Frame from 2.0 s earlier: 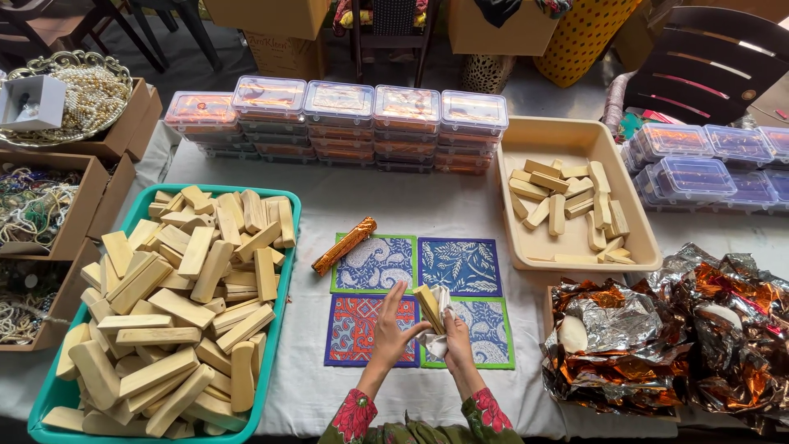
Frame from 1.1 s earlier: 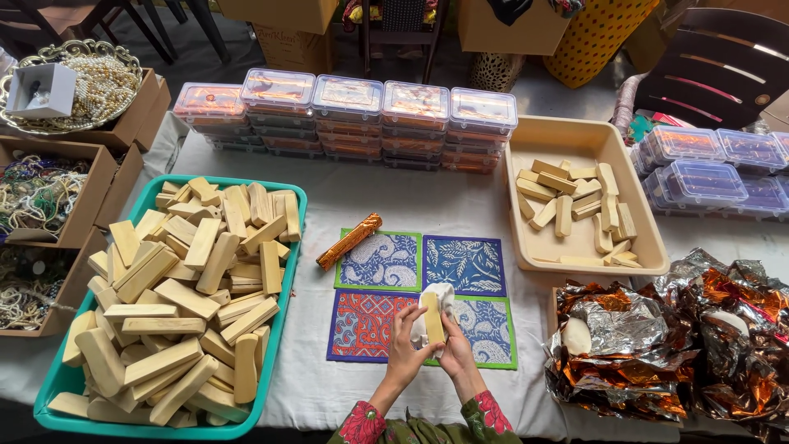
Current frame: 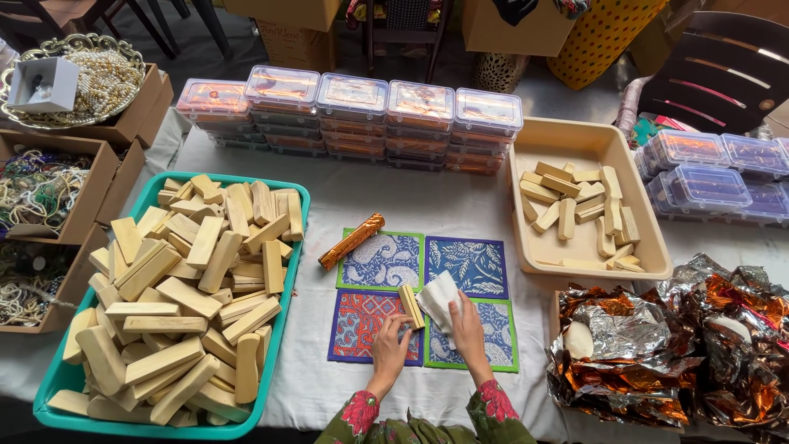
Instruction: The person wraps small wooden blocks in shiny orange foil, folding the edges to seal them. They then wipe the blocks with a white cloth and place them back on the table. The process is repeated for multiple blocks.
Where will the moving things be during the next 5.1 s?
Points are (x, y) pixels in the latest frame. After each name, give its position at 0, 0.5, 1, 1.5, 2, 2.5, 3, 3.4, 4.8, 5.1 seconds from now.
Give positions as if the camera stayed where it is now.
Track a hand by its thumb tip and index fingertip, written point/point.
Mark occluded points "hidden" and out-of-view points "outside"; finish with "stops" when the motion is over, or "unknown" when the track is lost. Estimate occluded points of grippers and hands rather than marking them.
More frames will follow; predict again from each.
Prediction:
white cloth: (439, 300) (447, 295) (449, 315) (469, 311) (447, 302) (437, 332) (445, 317) (495, 300) (514, 302) (514, 302)
small wooden block: (411, 306) (411, 307) (409, 299) (409, 299) (453, 315) (427, 307) (400, 315) (386, 320) (434, 316) (432, 316)
small wooden block: (442, 298) (441, 309) (439, 321) (429, 294) (429, 294) (429, 294) (429, 294) (429, 294) (437, 308) (433, 307)
left hand: (410, 331)/(409, 320) (413, 332)/(414, 324) (440, 325)/(435, 306) (419, 320)/(416, 303) (455, 343)/(445, 306) (436, 333)/(421, 304) (395, 313)/(407, 309) (378, 321)/(382, 316) (422, 319)/(429, 302) (422, 325)/(427, 303)
right hand: (454, 302)/(462, 289) (450, 300)/(459, 282) (462, 308)/(455, 312) (487, 307)/(475, 307) (467, 305)/(453, 299) (443, 318)/(437, 313) (450, 321)/(448, 318) (484, 316)/(492, 293) (435, 334)/(454, 294) (478, 318)/(487, 299)

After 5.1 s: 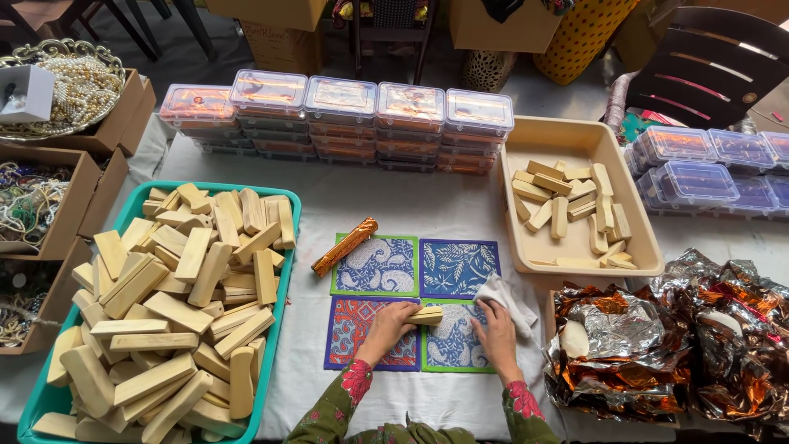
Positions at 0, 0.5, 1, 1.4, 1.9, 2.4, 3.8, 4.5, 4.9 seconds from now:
left hand: (416, 328)/(420, 306) (410, 326)/(416, 300) (408, 322)/(409, 302) (406, 324)/(408, 305) (407, 323)/(406, 304) (408, 320)/(407, 301) (406, 319)/(406, 297) (407, 319)/(405, 298) (407, 318)/(395, 294)
right hand: (471, 319)/(480, 300) (430, 327)/(428, 304) (437, 323)/(434, 301) (434, 324)/(432, 303) (435, 325)/(437, 305) (436, 324)/(440, 303) (439, 321)/(435, 301) (436, 323)/(438, 295) (559, 295)/(579, 279)

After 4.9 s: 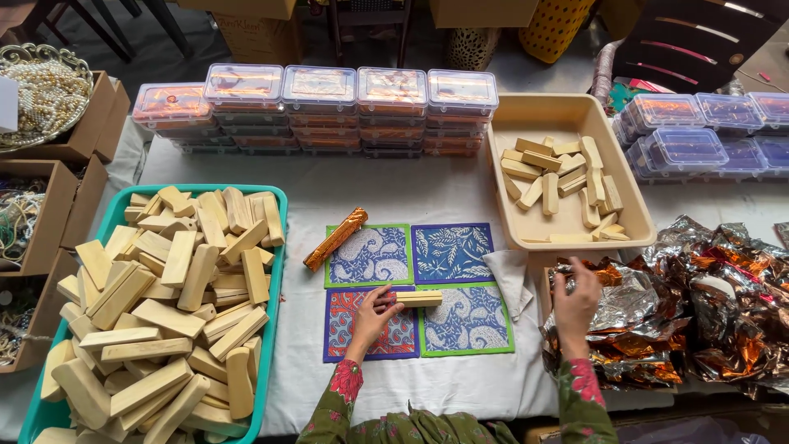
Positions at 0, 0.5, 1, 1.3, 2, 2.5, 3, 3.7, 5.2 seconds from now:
silver and orange foil sheet: (614, 306) (611, 301) (614, 304) (636, 302) (463, 297) (424, 305) (433, 337) (411, 289) (395, 278)
left hand: (404, 308)/(391, 284) (390, 295)/(391, 289) (388, 294)/(389, 289) (388, 295)/(389, 290) (366, 301)/(386, 314) (403, 305)/(381, 296) (405, 313)/(391, 301) (397, 312)/(375, 297) (395, 331)/(412, 311)
right hand: (554, 275)/(573, 257) (608, 280)/(612, 279) (648, 280)/(649, 280) (707, 277)/(702, 275) (521, 291)/(524, 286) (475, 308)/(477, 301) (462, 299)/(453, 286) (443, 319)/(439, 298) (431, 318)/(429, 301)

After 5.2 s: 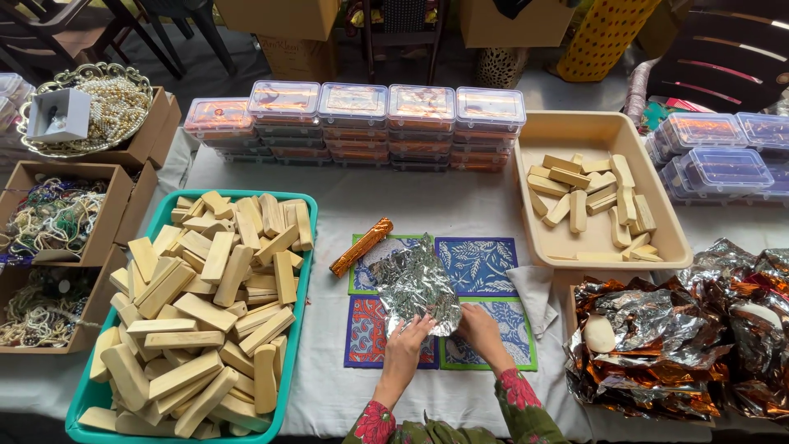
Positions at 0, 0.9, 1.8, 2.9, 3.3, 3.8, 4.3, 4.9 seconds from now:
silver and orange foil sheet: (415, 286) (433, 294) (442, 293) stops
left hand: (415, 338)/(432, 320) (425, 339)/(422, 317) (431, 334)/(434, 309) (427, 333)/(428, 304) (426, 333)/(424, 305) (426, 335)/(424, 306) (429, 335)/(425, 304) (431, 334)/(434, 307)

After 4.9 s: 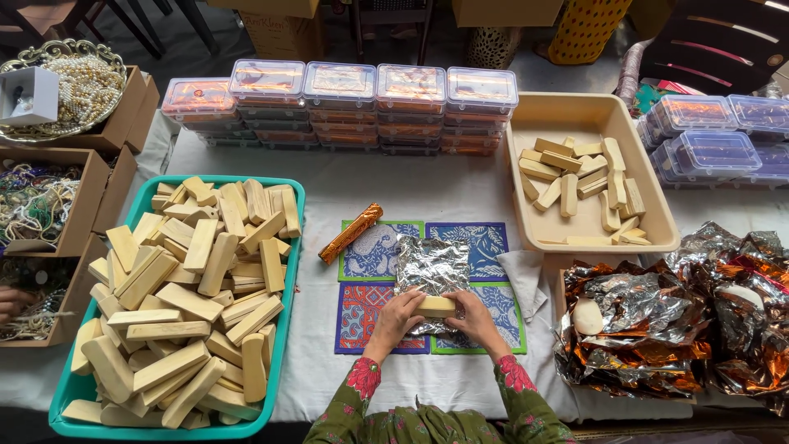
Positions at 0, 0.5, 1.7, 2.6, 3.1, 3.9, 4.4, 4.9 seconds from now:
left hand: (421, 319)/(425, 293) (422, 318)/(423, 294) (429, 311)/(426, 307) (424, 308)/(423, 301) (437, 321)/(436, 303) (434, 304)/(434, 289) (434, 302)/(433, 288) (399, 308)/(400, 289)

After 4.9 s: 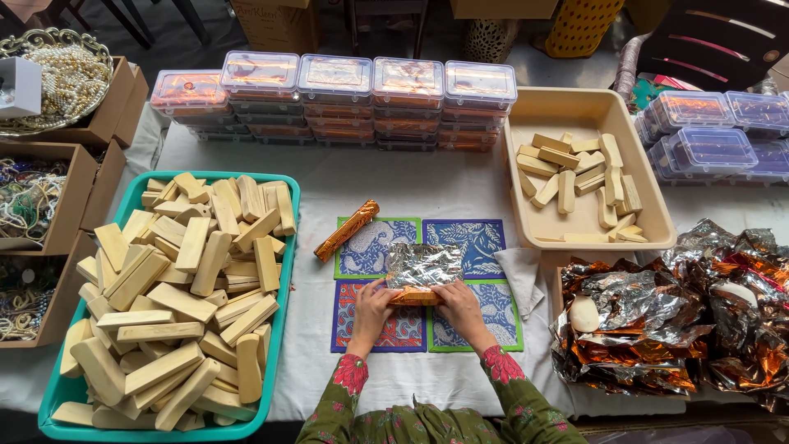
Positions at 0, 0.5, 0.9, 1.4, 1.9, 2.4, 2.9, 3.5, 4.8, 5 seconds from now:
left hand: (395, 307)/(397, 288) (424, 311)/(426, 288) (422, 308)/(425, 282) (424, 306)/(424, 282) (425, 316)/(423, 293) (418, 315)/(420, 290) (419, 306)/(418, 290) (418, 306)/(416, 287) (426, 303)/(426, 288) (423, 305)/(425, 281)

